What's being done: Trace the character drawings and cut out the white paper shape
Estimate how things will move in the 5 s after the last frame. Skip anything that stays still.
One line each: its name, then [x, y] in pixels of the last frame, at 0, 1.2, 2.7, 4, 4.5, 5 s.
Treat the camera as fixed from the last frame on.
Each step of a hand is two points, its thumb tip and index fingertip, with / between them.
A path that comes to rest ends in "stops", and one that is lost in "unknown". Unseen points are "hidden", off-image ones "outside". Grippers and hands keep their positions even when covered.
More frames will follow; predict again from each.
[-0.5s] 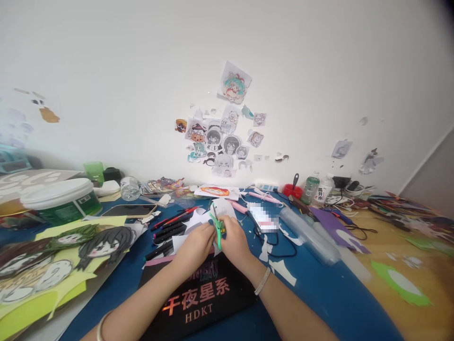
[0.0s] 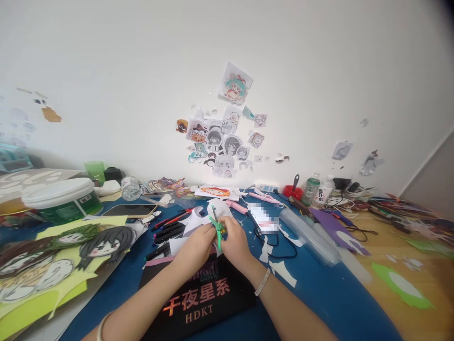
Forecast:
white paper sheet with cut-out holes: [218, 219] [219, 220] [210, 230] stops
left hand: [212, 235]/[216, 240] [213, 234]/[219, 239] [216, 231]/[209, 241] [215, 228]/[207, 238] [214, 228]/[207, 238] [213, 228]/[209, 235]

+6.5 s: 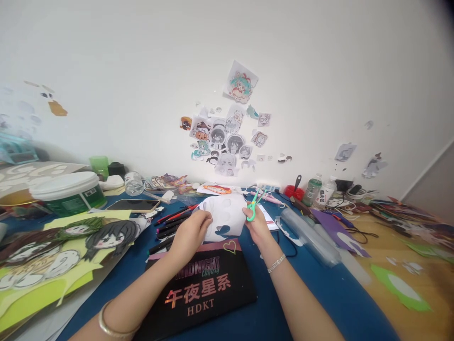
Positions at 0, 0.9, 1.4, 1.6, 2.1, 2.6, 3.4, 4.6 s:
green-handled scissors: [253, 204] [255, 205] [258, 205] [260, 205] [252, 205] [238, 216] [236, 219] [234, 220]
left hand: [209, 220]/[211, 223] [211, 216]/[210, 220] [207, 213]/[207, 216] [204, 209]/[204, 213] [208, 218]/[212, 216] [215, 227]/[218, 216] [213, 222]/[216, 223] [209, 224]/[213, 225]
right hand: [244, 208]/[246, 204] [244, 210]/[249, 206] [248, 209]/[252, 205] [250, 208]/[254, 203] [241, 210]/[245, 203] [228, 219]/[226, 209] [226, 222]/[223, 212] [223, 224]/[223, 215]

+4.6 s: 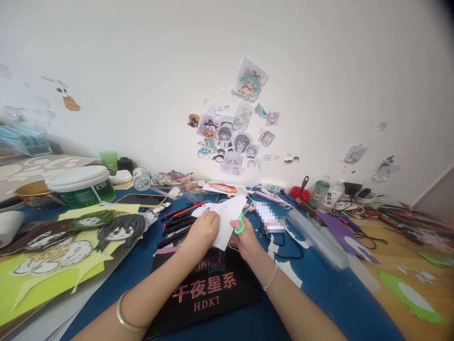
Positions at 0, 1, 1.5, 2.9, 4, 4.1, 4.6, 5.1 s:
white paper sheet with cut-out holes: [225, 220] [228, 220] [228, 215] [226, 221] [224, 228] [221, 231] stops
left hand: [215, 222]/[219, 223] [222, 222]/[224, 220] [221, 221]/[220, 223] [221, 226]/[223, 228] [219, 228]/[217, 231] stops

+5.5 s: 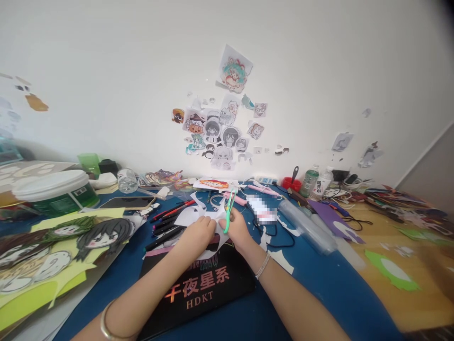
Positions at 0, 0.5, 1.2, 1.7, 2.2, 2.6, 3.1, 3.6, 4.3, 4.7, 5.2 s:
green-handled scissors: [228, 212] [231, 209] [231, 209] [231, 209] [230, 209] [234, 208] [245, 201] [253, 199] [252, 198] [249, 199] [230, 210]
white paper sheet with cut-out holes: [211, 226] [213, 222] [214, 223] [213, 226] [213, 226] [212, 223] [216, 214] [226, 207] [224, 208] [220, 207] [192, 207]
left hand: [210, 227]/[211, 232] [215, 221]/[214, 231] [214, 221]/[213, 230] [213, 220]/[209, 229] [213, 223]/[212, 229] [209, 220]/[207, 226] [198, 221]/[195, 226] [201, 218]/[197, 223] [214, 212]/[210, 228] [209, 211]/[208, 216] [184, 198]/[181, 210]
right hand: [220, 222]/[220, 211] [223, 220]/[223, 209] [222, 220]/[222, 208] [222, 220]/[222, 209] [223, 220]/[222, 209] [226, 217]/[226, 206] [234, 207]/[237, 197] [243, 202]/[245, 195] [240, 203]/[241, 194] [238, 205]/[239, 197] [224, 219]/[224, 211]

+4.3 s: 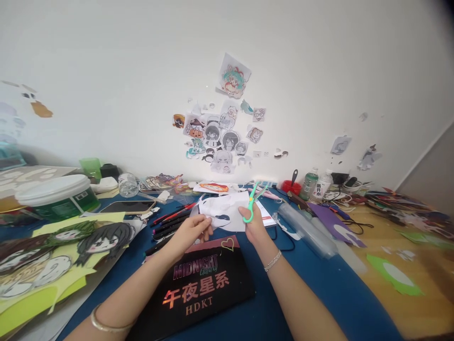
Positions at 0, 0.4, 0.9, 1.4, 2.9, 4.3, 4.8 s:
green-handled scissors: [251, 202] [249, 202] [230, 214] [230, 217] [219, 223] [222, 226] [223, 225]
white paper sheet with cut-out holes: [223, 211] [220, 211] [192, 211] [199, 209] [205, 215] stops
left hand: [214, 216]/[210, 232] [209, 215]/[208, 220] [184, 202]/[181, 214] [204, 213]/[199, 224] [212, 228]/[212, 238] stops
right hand: [239, 207]/[241, 198] [238, 209]/[239, 200] [224, 222]/[224, 215] [224, 220]/[221, 214] [221, 231]/[216, 220] [222, 227]/[216, 222] [223, 226]/[218, 222]

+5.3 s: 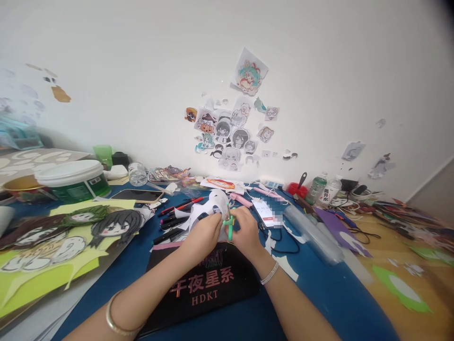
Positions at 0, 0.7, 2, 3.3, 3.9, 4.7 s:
green-handled scissors: [230, 223] [229, 223] [235, 219] [230, 222] [230, 222] [250, 204]
white paper sheet with cut-out holes: [214, 208] [214, 210] [217, 212] [215, 221] [215, 221] [219, 219]
left hand: [219, 222]/[221, 231] [221, 222]/[221, 230] [221, 217]/[215, 226] [223, 219]/[224, 214] [220, 217]/[221, 214] [216, 214]/[215, 213]
right hand: [232, 224]/[225, 218] [230, 224]/[225, 218] [232, 221]/[231, 216] [230, 223]/[225, 221] [230, 225]/[226, 220] [238, 209]/[243, 203]

